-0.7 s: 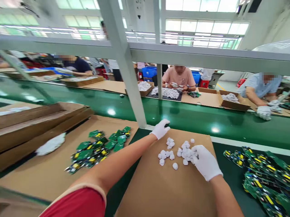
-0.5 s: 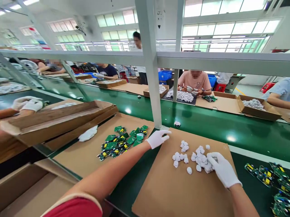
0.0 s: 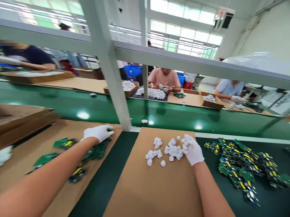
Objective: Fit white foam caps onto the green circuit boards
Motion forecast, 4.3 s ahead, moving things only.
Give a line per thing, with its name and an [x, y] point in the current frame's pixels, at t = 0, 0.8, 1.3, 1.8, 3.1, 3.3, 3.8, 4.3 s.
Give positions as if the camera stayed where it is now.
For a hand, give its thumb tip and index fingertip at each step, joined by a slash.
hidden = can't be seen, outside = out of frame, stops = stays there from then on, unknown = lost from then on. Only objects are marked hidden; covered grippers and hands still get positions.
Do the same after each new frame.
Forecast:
green circuit board: [125, 139] [161, 152] [158, 152] [159, 152] [161, 150] [161, 151] [160, 149] [160, 151]
white foam cap: hidden hidden [171, 147] [170, 150] [169, 149] [169, 149] [167, 151] [166, 152]
right hand: [187, 141]/[185, 137] [178, 145]/[178, 140] [177, 143]/[171, 147] [174, 147]/[169, 153] [169, 150]/[168, 148] [172, 149]/[169, 146] [169, 153]/[169, 151] [169, 154]/[165, 152]

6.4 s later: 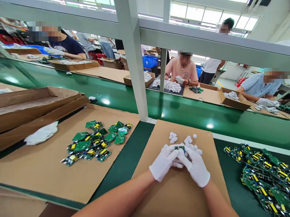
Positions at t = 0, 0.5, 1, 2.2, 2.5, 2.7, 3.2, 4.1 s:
left hand: [182, 150]/[185, 148] [185, 153]/[189, 149] [184, 151]/[188, 149] [184, 151]/[187, 155] [184, 151]/[188, 153] [186, 153]/[189, 151] [181, 149]/[187, 147] [184, 151]/[187, 154]
right hand: [180, 154]/[176, 148] [182, 151]/[176, 147] [180, 153]/[176, 150] [179, 156]/[175, 149] [179, 156]/[175, 151] [182, 150]/[174, 149] [182, 149]/[178, 154] [182, 151]/[175, 152]

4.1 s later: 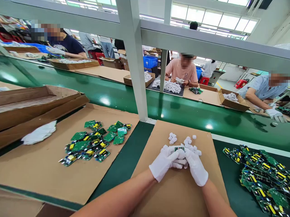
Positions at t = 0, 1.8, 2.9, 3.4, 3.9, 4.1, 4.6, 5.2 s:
green circuit board: [179, 149] [182, 116] [107, 108] stops
green circuit board: [128, 126] [128, 126] hidden [120, 124] [134, 124] [168, 148] [175, 153] [175, 151]
white foam cap: [180, 153] [183, 118] [106, 107] stops
left hand: [184, 152]/[187, 155] [177, 117]/[175, 115] [131, 129]/[130, 126] [126, 124]/[119, 120] [140, 121]/[139, 120] [170, 136]/[173, 140] [177, 149]/[178, 151] [176, 149]/[179, 146]
right hand: [182, 152]/[175, 152] [190, 149]/[192, 137] unknown

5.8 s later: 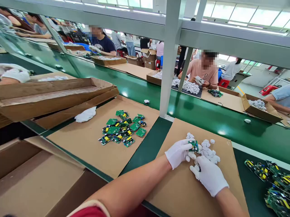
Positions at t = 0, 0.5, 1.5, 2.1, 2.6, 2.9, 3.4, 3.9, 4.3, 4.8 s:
green circuit board: [193, 146] [199, 159] [197, 158] [197, 155] [197, 159] [199, 159] [199, 158] [202, 160] [201, 163] [203, 161]
left hand: [193, 145]/[196, 141] [201, 159]/[206, 155] [201, 158]/[203, 155] [201, 158]/[204, 153] [202, 165]/[205, 156] [206, 162]/[208, 161] [207, 162]/[206, 162] [207, 162]/[210, 165] [209, 171]/[210, 164] [206, 162]/[209, 163]
right hand: [194, 165]/[197, 168] [208, 195]/[209, 175] [214, 184]/[216, 168] [205, 164]/[204, 162] [203, 165]/[203, 163] [205, 165]/[202, 158] [201, 166]/[205, 151] [204, 164]/[200, 153] [205, 163]/[197, 156] [200, 165]/[196, 157]

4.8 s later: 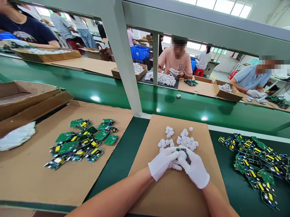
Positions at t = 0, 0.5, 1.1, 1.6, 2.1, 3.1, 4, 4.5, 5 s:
green circuit board: [182, 151] [181, 151] [184, 155] [184, 152] [185, 152] [169, 108] [138, 110] stops
green circuit board: [112, 129] [112, 129] [112, 129] [112, 129] [112, 129] [112, 129] [112, 129] [118, 126] [165, 145]
white foam cap: [182, 155] [181, 155] [184, 158] [185, 156] [186, 156] [171, 110] [138, 107] stops
left hand: [183, 152]/[188, 152] [185, 154]/[189, 154] [188, 164]/[191, 153] [184, 153]/[189, 154] [186, 155]/[190, 155] [169, 109]/[168, 107] [118, 122]/[118, 118] [125, 118]/[125, 116] [165, 135]/[169, 134]
right hand: [179, 156]/[176, 149] [183, 153]/[176, 148] [182, 154]/[178, 150] [181, 155]/[176, 148] [186, 151]/[177, 148] [182, 157]/[180, 144] [181, 155]/[179, 144] [185, 155]/[184, 143] unknown

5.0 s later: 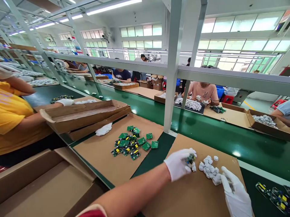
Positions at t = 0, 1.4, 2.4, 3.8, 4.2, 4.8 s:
green circuit board: [190, 159] [201, 176] [204, 180] [202, 176] stops
left hand: [190, 153]/[193, 153] [201, 169]/[206, 174] [203, 176]/[207, 176] [208, 184]/[210, 176] [207, 177]/[210, 178] [210, 179]/[210, 181]

